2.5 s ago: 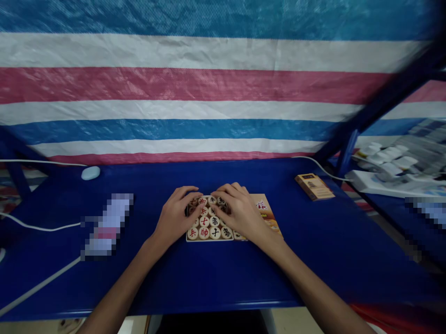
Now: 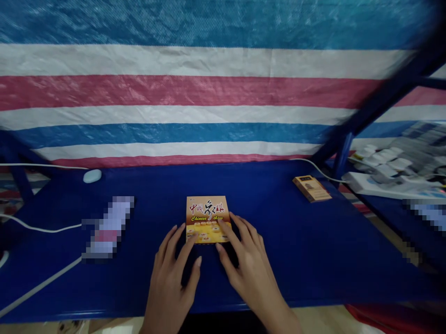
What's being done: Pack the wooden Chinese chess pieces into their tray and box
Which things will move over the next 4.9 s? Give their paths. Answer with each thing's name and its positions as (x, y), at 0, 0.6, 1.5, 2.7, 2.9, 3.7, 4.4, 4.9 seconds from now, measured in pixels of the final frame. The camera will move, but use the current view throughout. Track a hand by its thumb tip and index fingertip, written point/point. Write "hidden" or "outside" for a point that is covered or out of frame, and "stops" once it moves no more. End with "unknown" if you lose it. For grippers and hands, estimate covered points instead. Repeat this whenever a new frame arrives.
yellow Chinese chess box lid: (208, 219) (210, 220) (209, 219) (209, 220) (208, 220) (209, 220) (209, 219) (218, 209)
left hand: (193, 259)/(197, 235) (193, 205)/(194, 205) (192, 249)/(192, 198) (190, 255)/(190, 196) (191, 252)/(191, 196) (190, 251)/(190, 196) (189, 249)/(189, 196) (193, 239)/(187, 191)
right hand: (224, 246)/(220, 220) (219, 212)/(212, 198) (228, 252)/(218, 200) (235, 251)/(228, 194) (234, 249)/(227, 194) (234, 249)/(225, 196) (234, 248)/(229, 193) (236, 239)/(234, 188)

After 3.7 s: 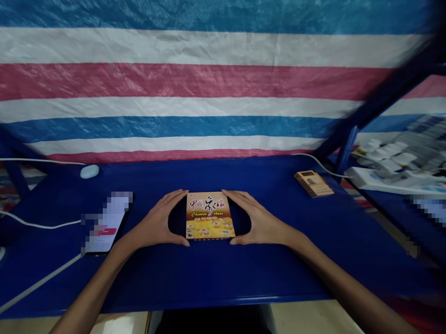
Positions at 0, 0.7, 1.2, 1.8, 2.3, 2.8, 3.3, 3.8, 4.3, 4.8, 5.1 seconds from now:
yellow Chinese chess box lid: (209, 215) (209, 214) (219, 205) (257, 219) (254, 216) stops
red soldier wooden chess piece: hidden hidden hidden (193, 231) (193, 231) (193, 231) (193, 231) (206, 257) (207, 247) stops
black general wooden chess piece: hidden hidden hidden (226, 230) (226, 230) (226, 230) (227, 230) (221, 254) (218, 247) stops
red general wooden chess piece: hidden hidden hidden (204, 230) (204, 230) (204, 230) (204, 230) (204, 230) (204, 230) (204, 230) (196, 253)
black advisor wooden chess piece: hidden hidden hidden (216, 230) (216, 230) (216, 230) (216, 230) (216, 230) (216, 230) (215, 230) (229, 246)
left hand: (190, 246)/(190, 191) (189, 244)/(189, 191) (193, 235)/(187, 186) (180, 203)/(183, 195) (181, 204)/(185, 198) (191, 238)/(187, 228) (193, 237)/(191, 226) (202, 264)/(207, 250) (201, 253)/(204, 238) (204, 236)/(199, 226) (195, 258)/(194, 246)
right hand: (235, 245)/(226, 191) (235, 243)/(230, 188) (237, 234)/(235, 183) (275, 243)/(275, 203) (265, 238)/(268, 204) (240, 237)/(237, 228) (230, 235)/(230, 225) (227, 265)/(221, 249) (228, 252)/(223, 242) (219, 235)/(218, 227) (233, 255)/(231, 241)

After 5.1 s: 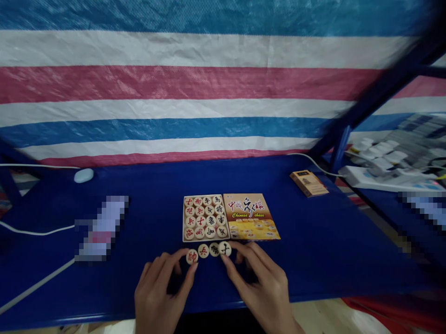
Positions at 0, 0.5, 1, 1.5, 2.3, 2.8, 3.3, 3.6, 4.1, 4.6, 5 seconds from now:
red soldier wooden chess piece: (190, 222) (190, 222) (190, 222) (190, 220) (179, 263) (183, 254) (182, 250) stops
black chariot wooden chess piece: (221, 220) (221, 220) (221, 220) (221, 220) (241, 254) (238, 248) stops
red advisor wooden chess piece: (201, 221) (201, 221) (201, 221) (201, 221) (201, 221) (201, 221) (201, 221) (200, 221) (201, 263) (205, 263) (206, 263)
black elephant wooden chess piece: (211, 221) (211, 221) (211, 221) (211, 221) (211, 221) (211, 221) (211, 221) (211, 220) (219, 260) stops
left hand: (191, 262)/(190, 249) (188, 262)/(189, 244) (190, 249)/(185, 232) (191, 226)/(186, 218) (179, 268)/(175, 255) (182, 259)/(178, 242) (182, 257)/(177, 240) (198, 231)/(196, 221) (197, 268)/(198, 252) (199, 272)/(204, 255) (191, 224)/(189, 214)
right hand: (229, 257)/(227, 244) (233, 262)/(229, 251) (237, 242)/(232, 232) (222, 225)/(223, 215) (248, 266)/(244, 250) (246, 257)/(240, 245) (244, 254)/(241, 241) (218, 227)/(217, 217) (225, 266)/(220, 250) (227, 276)/(222, 267) (227, 224)/(225, 214)

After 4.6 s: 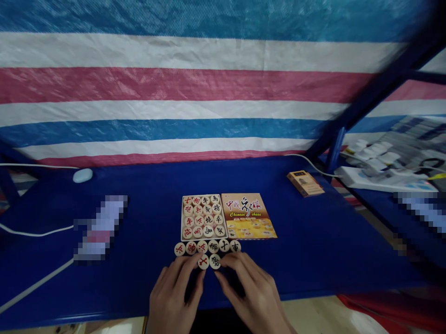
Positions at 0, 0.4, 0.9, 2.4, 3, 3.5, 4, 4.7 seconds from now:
red cannon wooden chess piece: (188, 211) (188, 211) (189, 210) (192, 263) stops
black cannon wooden chess piece: (217, 209) (217, 209) (218, 209) (227, 261) stops
red soldier wooden chess piece: (198, 210) (198, 210) (198, 210) (198, 210) (178, 248) (180, 268) stops
black soldier wooden chess piece: (207, 210) (207, 210) (207, 210) (208, 210) (229, 248) (240, 261) stops
left hand: (197, 271)/(202, 254) (189, 223)/(187, 214) (191, 214)/(186, 209) (195, 220)/(195, 211) (177, 255)/(177, 242) (176, 274)/(178, 258) (170, 258)/(170, 246) (189, 209)/(187, 199)
right hand: (225, 275)/(220, 266) (225, 223)/(223, 214) (219, 212)/(220, 205) (218, 223)/(215, 214) (235, 257)/(233, 242) (246, 274)/(242, 257) (243, 260)/(240, 249) (218, 210)/(217, 202)

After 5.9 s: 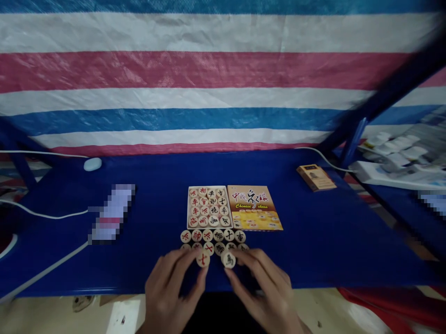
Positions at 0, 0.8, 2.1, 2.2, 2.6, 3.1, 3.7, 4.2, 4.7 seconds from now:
red advisor wooden chess piece: (203, 259) (210, 265) stops
red elephant wooden chess piece: (203, 191) (203, 191) (203, 196) (204, 197) (205, 253) (206, 253) (206, 249) (195, 272) (197, 266)
black chariot wooden chess piece: (212, 192) (212, 192) (212, 197) (214, 199) (220, 254) (219, 250) (220, 247) (237, 268) (235, 264)
left hand: (197, 261)/(201, 248) (199, 269)/(203, 255) (203, 200)/(202, 193) (203, 203)/(202, 196) (200, 258)/(203, 244) (201, 260)/(205, 245) (201, 256)/(205, 242) (190, 271)/(195, 263) (191, 273)/(196, 260)
right hand: (235, 268)/(231, 252) (234, 275)/(228, 262) (215, 203)/(214, 196) (216, 206)/(215, 196) (225, 263)/(221, 246) (226, 261)/(221, 244) (225, 258)/(221, 240) (243, 277)/(239, 260) (243, 276)/(237, 260)

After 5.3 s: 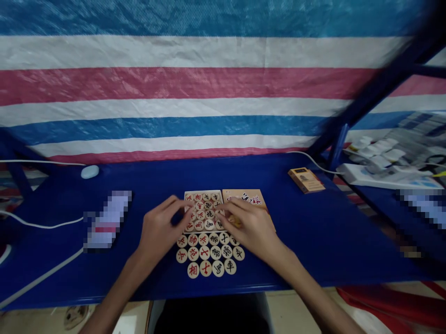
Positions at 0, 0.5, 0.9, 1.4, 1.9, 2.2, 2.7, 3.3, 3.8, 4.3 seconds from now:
red horse wooden chess piece: (199, 206) (199, 206) (199, 206) (199, 206) (200, 203) (200, 203) (201, 215) (201, 235) stops
black cannon wooden chess piece: (208, 205) (208, 205) (208, 205) (208, 205) (208, 203) (209, 202) (211, 214) (219, 235) (213, 238) (214, 238)
left hand: (189, 211)/(193, 209) (200, 207)/(195, 203) (201, 206)/(193, 207) (200, 207)/(195, 207) (198, 207)/(194, 208) (199, 205)/(195, 204) (201, 218)/(201, 209) (196, 243)/(201, 227) (198, 248)/(200, 235) (198, 248)/(199, 234)
right hand: (223, 216)/(217, 211) (209, 207)/(214, 204) (209, 206)/(213, 204) (208, 207)/(214, 205) (209, 206)/(215, 207) (210, 206)/(214, 204) (210, 217)/(210, 210) (219, 241)/(216, 225) (212, 252)/(211, 232) (219, 249)/(213, 232)

